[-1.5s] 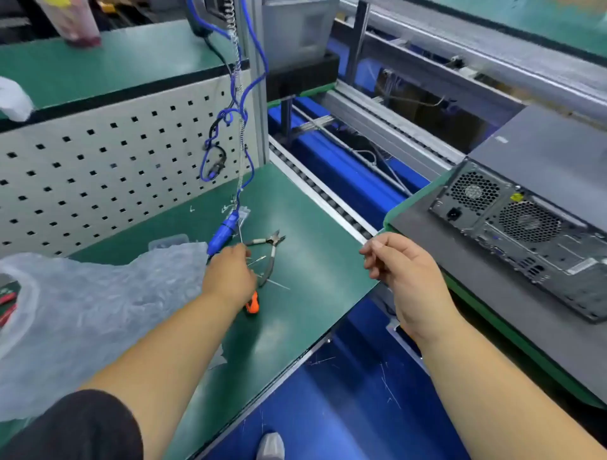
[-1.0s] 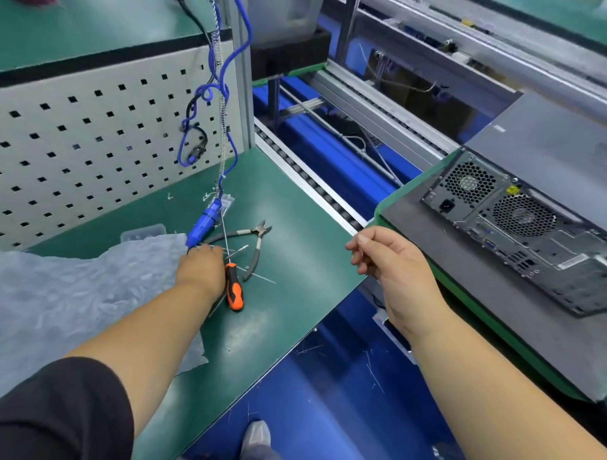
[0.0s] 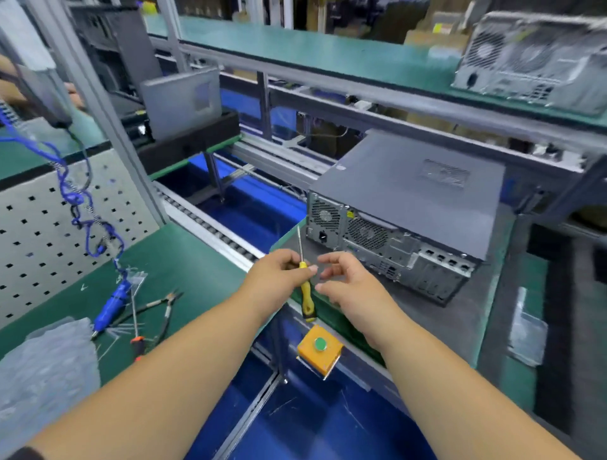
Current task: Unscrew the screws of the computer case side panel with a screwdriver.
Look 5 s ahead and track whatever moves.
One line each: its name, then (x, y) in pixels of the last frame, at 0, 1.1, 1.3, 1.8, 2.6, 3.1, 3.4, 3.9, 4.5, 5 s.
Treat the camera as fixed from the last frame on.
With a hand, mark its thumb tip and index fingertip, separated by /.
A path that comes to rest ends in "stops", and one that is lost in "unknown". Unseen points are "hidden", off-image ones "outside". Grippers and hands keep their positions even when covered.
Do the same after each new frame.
yellow and black screwdriver: (304, 275) (460, 244) (463, 249) (472, 263) (468, 290) (471, 292) (471, 291) (465, 290) (468, 295) (461, 297)
left hand: (316, 270)/(305, 270) (406, 227)/(411, 200) (406, 228)/(412, 201) (424, 240)/(428, 208) (467, 256)/(493, 236) (467, 256)/(492, 239) (466, 254)/(491, 239) (466, 254)/(492, 237) (460, 250)/(488, 237) (477, 263)/(474, 272)
right hand: (317, 285)/(316, 262) (434, 246)/(454, 228) (444, 250)/(456, 228) (468, 266)/(469, 263) (473, 288)/(462, 290) (474, 288)/(463, 290) (476, 289)/(465, 290) (470, 281)/(445, 276) (472, 293)/(444, 290) (455, 283)/(449, 286)

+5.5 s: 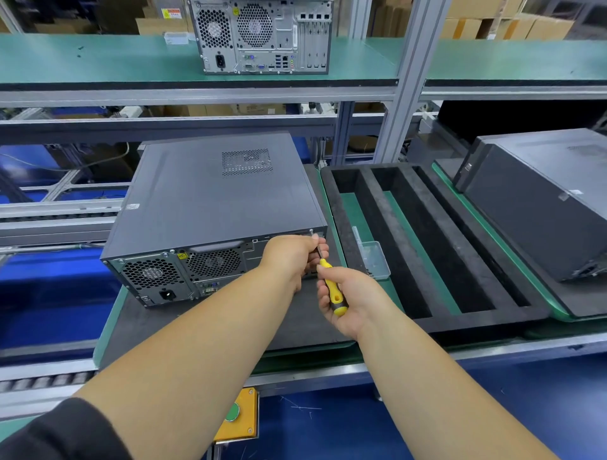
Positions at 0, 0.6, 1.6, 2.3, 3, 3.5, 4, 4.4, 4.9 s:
left hand: (314, 237)/(326, 243) (317, 236)/(320, 241) (318, 234)/(321, 244) (301, 222)/(324, 240) stops
right hand: (313, 270)/(309, 276) (312, 265)/(309, 275) (322, 256)/(308, 268) (324, 262)/(306, 270) (313, 267)/(322, 274) (322, 263)/(307, 280) (322, 264)/(335, 272) (321, 266)/(318, 279) (326, 268)/(307, 281)

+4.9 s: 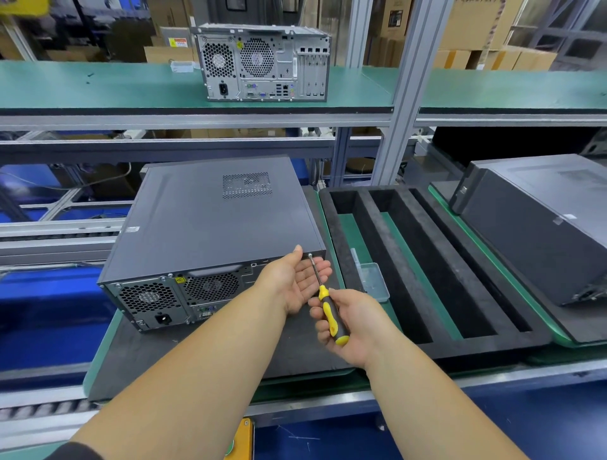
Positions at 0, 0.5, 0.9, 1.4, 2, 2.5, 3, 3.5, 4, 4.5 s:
yellow and black screwdriver: (326, 299) (327, 291) (328, 298) (327, 295) (327, 298) (325, 301) (323, 301) (323, 300) (333, 303) (381, 279)
left hand: (302, 248)/(323, 264) (303, 250)/(324, 264) (302, 250)/(323, 263) (304, 250)/(324, 264) (304, 250)/(324, 263) (307, 248)/(320, 262) (310, 248)/(321, 260) (315, 252)/(322, 260) (313, 257)/(321, 261) (347, 267)/(357, 273)
right hand: (325, 293)/(305, 307) (320, 292)/(331, 300) (326, 293)/(308, 301) (314, 299)/(327, 302) (312, 289)/(314, 299) (311, 292)/(311, 303) (310, 293)/(306, 304) (310, 293)/(306, 303) (322, 290)/(318, 304) (381, 268)/(367, 275)

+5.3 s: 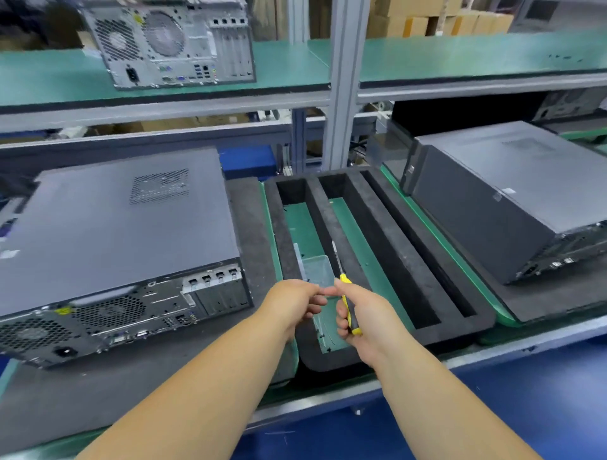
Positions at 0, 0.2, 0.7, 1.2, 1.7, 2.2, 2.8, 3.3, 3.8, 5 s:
yellow and black screwdriver: (345, 285) (290, 266) (83, 327) (29, 375) (49, 365) (23, 373) (39, 371) (45, 372) (19, 380) (29, 376)
small silver screw: hidden hidden hidden (42, 310) (41, 309) (28, 313) (42, 311) (44, 309) (32, 314) (33, 311)
left hand: (325, 290)/(333, 294) (279, 273)/(284, 270) (67, 313)/(82, 314) (41, 315)/(52, 318) (55, 316)/(65, 311) (56, 313)/(54, 333) (56, 316)/(60, 320) (61, 312)/(61, 322) (60, 316)/(63, 320) (41, 297)/(69, 313)
right hand: (333, 281)/(322, 292) (284, 258)/(272, 278) (87, 326)/(64, 347) (32, 362)/(6, 397) (47, 356)/(28, 381) (41, 353)/outside (45, 352)/(3, 388) (16, 368)/(26, 374) (27, 368)/outside (25, 355)/outside

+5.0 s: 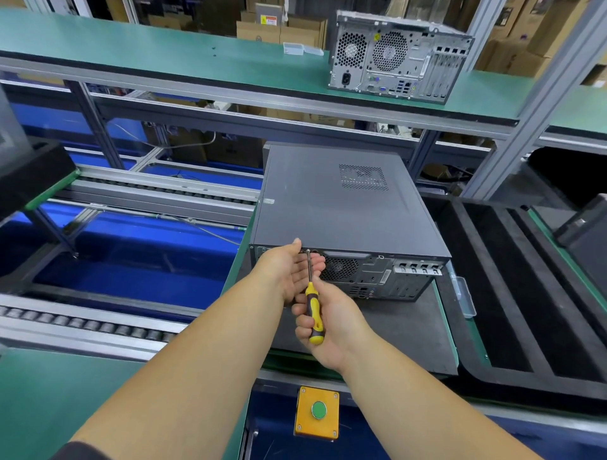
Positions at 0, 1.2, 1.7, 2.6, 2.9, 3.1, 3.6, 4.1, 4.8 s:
left hand: (300, 241)/(319, 259) (301, 242)/(320, 260) (301, 242)/(319, 259) (301, 242)/(319, 260) (301, 242)/(319, 260) (300, 242)/(319, 260) (312, 242)/(319, 259) (311, 246)/(318, 256) (307, 250)/(319, 257)
right hand: (308, 280)/(293, 298) (307, 288)/(293, 300) (306, 288)/(292, 300) (311, 290)/(290, 300) (304, 286)/(299, 298) (313, 291)/(290, 298) (299, 289)/(299, 299) (306, 294)/(298, 299) (313, 294)/(296, 293)

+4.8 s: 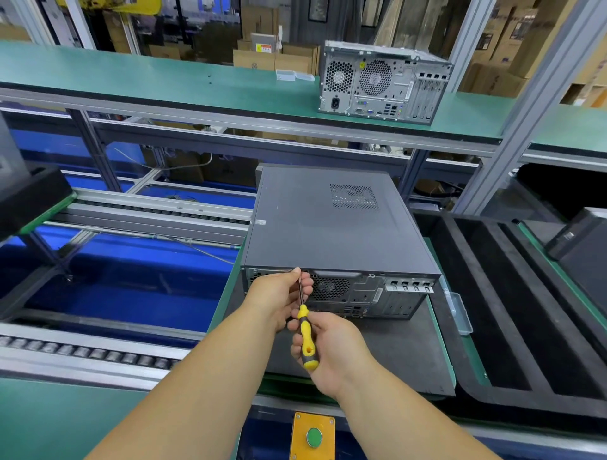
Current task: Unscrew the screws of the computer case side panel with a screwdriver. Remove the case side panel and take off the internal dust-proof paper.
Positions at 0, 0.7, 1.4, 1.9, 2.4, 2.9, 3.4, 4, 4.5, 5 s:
yellow and black screwdriver: (303, 319) (301, 320) (380, 333) (574, 339) (593, 325) (586, 301) (265, 414) outside outside outside
left hand: (298, 270)/(310, 277) (302, 269)/(308, 277) (327, 274)/(332, 282) (464, 314)/(464, 328) (488, 317)/(492, 327) (470, 311)/(461, 299) (249, 411)/(241, 415) outside (203, 408)/(182, 393) (342, 280)/(337, 277)
right hand: (303, 315)/(287, 314) (299, 322)/(290, 312) (350, 325)/(342, 314) (467, 324)/(466, 321) (523, 325)/(516, 317) (463, 290)/(458, 284) (311, 360)/(302, 345) (217, 424)/(203, 428) (282, 356)/(273, 357) (396, 290)/(392, 291)

